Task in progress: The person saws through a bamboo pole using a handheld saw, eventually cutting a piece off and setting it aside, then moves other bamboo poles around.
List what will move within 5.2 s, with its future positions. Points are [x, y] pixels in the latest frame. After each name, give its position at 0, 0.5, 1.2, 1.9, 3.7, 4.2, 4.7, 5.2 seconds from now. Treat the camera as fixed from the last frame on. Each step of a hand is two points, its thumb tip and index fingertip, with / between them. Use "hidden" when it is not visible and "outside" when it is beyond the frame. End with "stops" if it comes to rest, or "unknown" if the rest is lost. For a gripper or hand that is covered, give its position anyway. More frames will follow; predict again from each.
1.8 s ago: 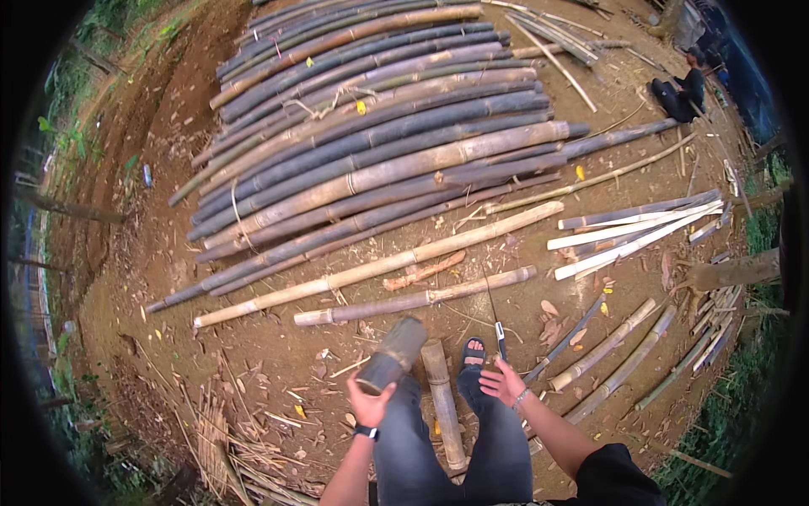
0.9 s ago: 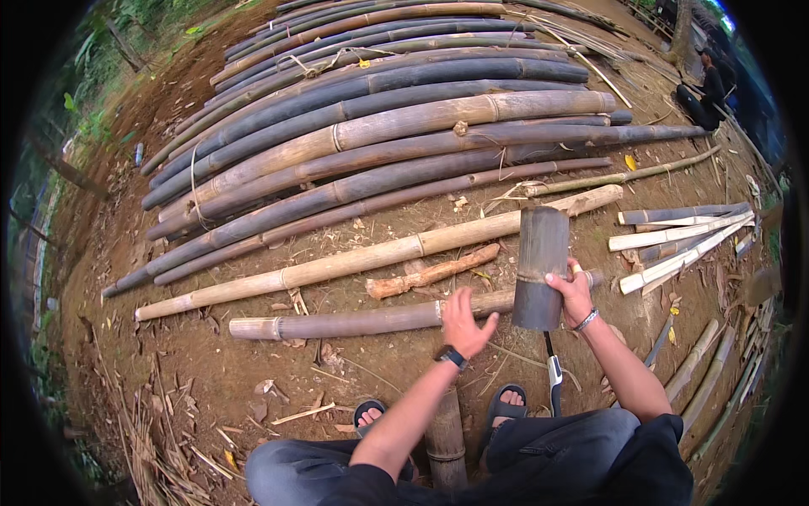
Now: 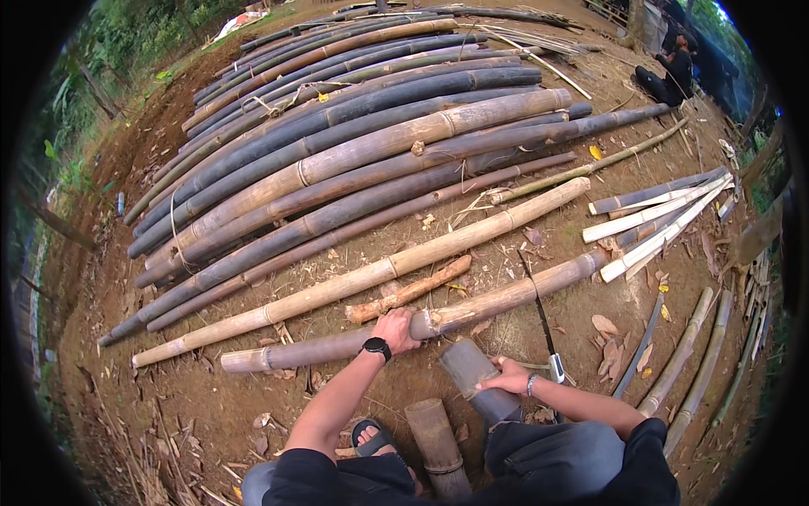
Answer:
short dark bamboo segment: [479, 382] [451, 321] [467, 321] [467, 321] [467, 321] [444, 322] [442, 319] [464, 286]
brown bamboo pole: [423, 324] [434, 316] [436, 314] [425, 316] [452, 307] stops
left hand: [418, 343]/[411, 316] [412, 339]/[407, 307] [421, 336]/[413, 314] [383, 350]/[381, 314] [478, 306]/[455, 275] [450, 330]/[447, 298] [449, 329]/[441, 300] [467, 325]/[451, 287]
right hand: [478, 386]/[491, 361] [456, 337]/[481, 318] [552, 355]/[559, 356] [545, 360]/[553, 364] [481, 370]/[506, 344] [445, 357]/[466, 332] [436, 353]/[459, 334] [552, 399]/[578, 383]

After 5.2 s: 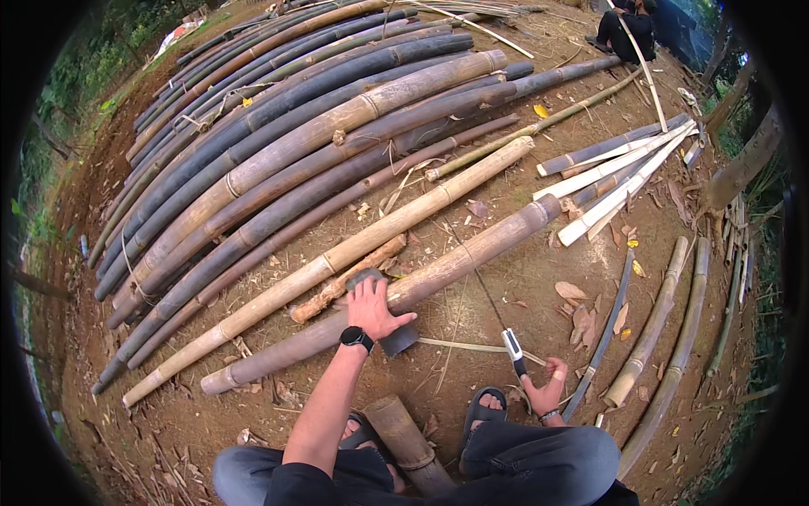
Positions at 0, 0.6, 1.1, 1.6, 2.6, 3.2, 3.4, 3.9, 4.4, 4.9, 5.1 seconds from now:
brown bamboo pole: [388, 300] [392, 298] [385, 293] [387, 297] [389, 304] [385, 296] [395, 302] [405, 308] [393, 304] stops
hand saw with white and black handle: [511, 342] [513, 338] [520, 328] [518, 334] [506, 312] [516, 329] [514, 307] [520, 302] [527, 340] [527, 349] [527, 334]
left hand: [412, 315]/[388, 277] [452, 292]/[432, 272] [446, 275]/[424, 258] [449, 282]/[428, 265] [454, 283]/[434, 268] [458, 283]/[435, 269] [457, 282]/[435, 265] [471, 288]/[452, 272] [462, 289]/[441, 273] stops
right hand: [520, 378]/[547, 358] [505, 360]/[517, 346] [516, 355]/[528, 342] [517, 357]/[528, 345] [517, 347]/[530, 334] [522, 351]/[535, 337] [524, 349]/[537, 335] [527, 341]/[542, 326] [529, 349]/[544, 335] [537, 363]/[551, 346] [537, 360]/[549, 345]

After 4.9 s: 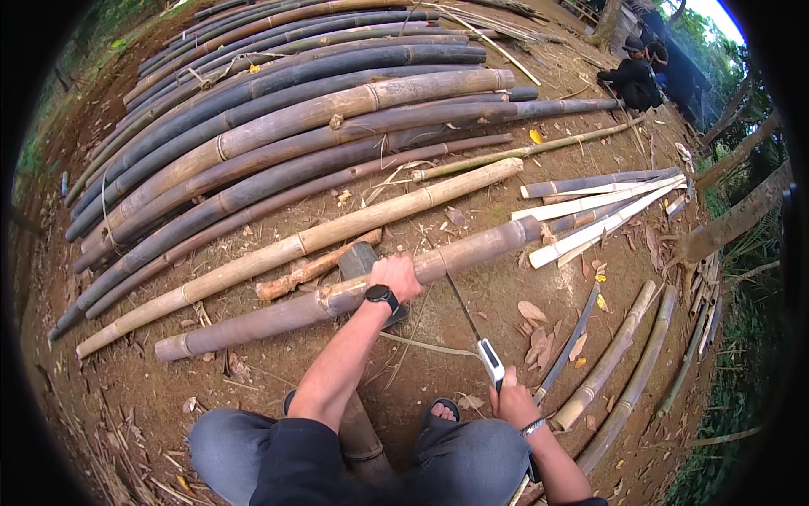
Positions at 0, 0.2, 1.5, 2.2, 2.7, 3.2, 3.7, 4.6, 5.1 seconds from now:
brown bamboo pole: [354, 293] [358, 293] [371, 303] [362, 303] [377, 301] [371, 301] [357, 306] [366, 304] [360, 300]
hand saw with white and black handle: [488, 357] [490, 342] [494, 324] [498, 335] [493, 312] [503, 325] [498, 352] [501, 324] [500, 335]
left hand: [428, 291]/[412, 274] [430, 289]/[413, 272] [443, 295]/[427, 279] [442, 292]/[428, 276] [440, 295]/[423, 275] [441, 291]/[427, 272] [431, 293]/[415, 276] [446, 292]/[430, 273] [440, 291]/[428, 274]
right hand: [493, 375]/[509, 360] [494, 371]/[508, 359] [494, 357]/[512, 338] [504, 361]/[519, 344] [499, 356]/[513, 344] [508, 357]/[525, 337] [501, 370]/[515, 354] [511, 359]/[525, 342] [509, 360]/[522, 343]

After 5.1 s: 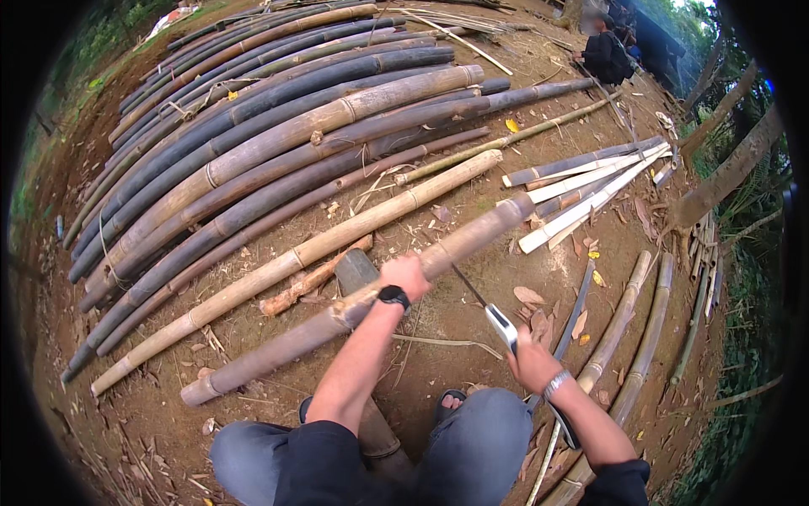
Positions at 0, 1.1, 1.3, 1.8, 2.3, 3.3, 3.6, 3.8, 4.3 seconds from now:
brown bamboo pole: [362, 304] [381, 292] [391, 294] [371, 297] [372, 301] [386, 305] [376, 307] [370, 307] [363, 304]
hand saw with white and black handle: [499, 321] [484, 315] [486, 290] [486, 325] [484, 324] [495, 291] [483, 293] [495, 311] [496, 329]
left hand: [437, 286]/[423, 271] [427, 288]/[409, 268] [436, 288]/[419, 268] [426, 284]/[408, 265] [428, 288]/[412, 270] [445, 290]/[429, 272] [438, 293]/[423, 275] [438, 285]/[422, 269] [431, 286]/[415, 270]
right hand: [511, 344]/[522, 327] [501, 345]/[504, 335] [504, 328]/[505, 317] [502, 339]/[504, 327] [496, 348]/[506, 333] [504, 332]/[516, 315] [498, 334]/[507, 320] [508, 337]/[517, 325] [507, 346]/[515, 333]

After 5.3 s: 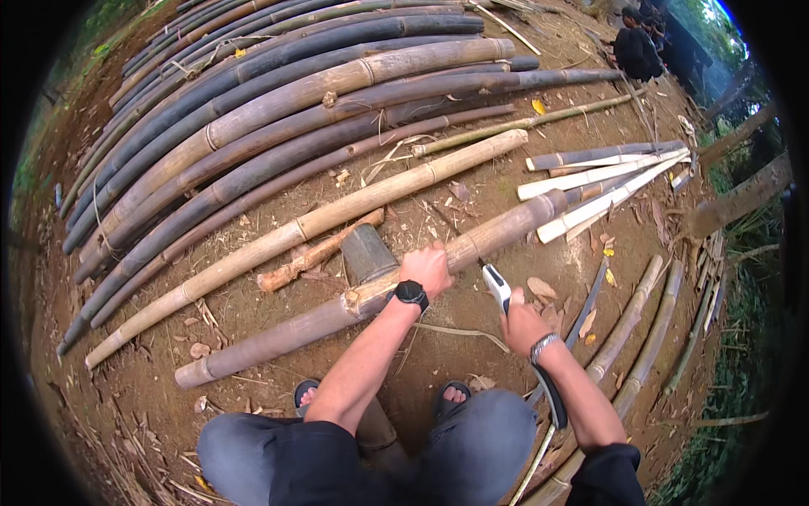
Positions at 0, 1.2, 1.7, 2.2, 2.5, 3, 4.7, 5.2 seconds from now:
brown bamboo pole: [377, 293] [361, 292] [381, 284] [364, 282] [371, 267] [329, 205] [341, 257] [322, 267]
hand saw with white and black handle: [496, 282] [497, 310] [499, 273] [491, 307] [480, 317] [469, 289] [495, 315] [481, 280]
left hand: [443, 277]/[428, 258] [435, 274]/[419, 257] [445, 269]/[430, 250] [425, 269]/[403, 244] [412, 274]/[391, 247] [343, 231]/[333, 206] [391, 270]/[368, 220] [301, 323]/[281, 269]
right hand: [508, 325]/[519, 306] [513, 336]/[521, 323] [511, 315]/[518, 306] [503, 343]/[513, 329] [490, 347]/[500, 334] [487, 333]/[494, 296] [496, 358]/[513, 335] [483, 320]/[498, 302]

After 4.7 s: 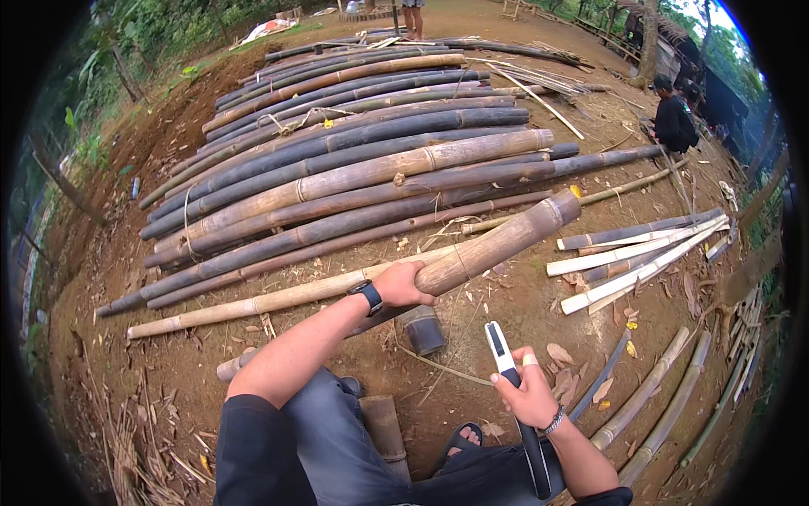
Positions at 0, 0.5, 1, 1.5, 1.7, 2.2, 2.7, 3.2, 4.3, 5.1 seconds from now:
brown bamboo pole: [398, 292] [382, 303] [398, 284] [416, 327] [408, 321] [390, 326] [391, 327] [403, 329] [401, 327] [396, 319]
hand saw with white and black handle: [498, 345] [494, 322] [531, 287] [525, 360] [521, 357] [495, 362] [492, 369] [500, 357] [497, 370] [501, 365]
left hand: [432, 306]/[422, 271] [355, 338]/[349, 299] [387, 308]/[376, 285] [406, 346]/[401, 323] [394, 339]/[389, 317] [376, 346]/[372, 317] [447, 329]/[439, 304] [457, 331]/[450, 312] [454, 327]/[444, 311] [453, 319]/[444, 304]
right hand: [493, 377]/[511, 364] [490, 351]/[505, 340] [531, 314]/[542, 304] [516, 375]/[531, 369] [510, 373]/[524, 368] [487, 376]/[499, 373] [491, 389]/[505, 376] [499, 374]/[512, 368] [496, 378]/[510, 369] [501, 374]/[516, 363]

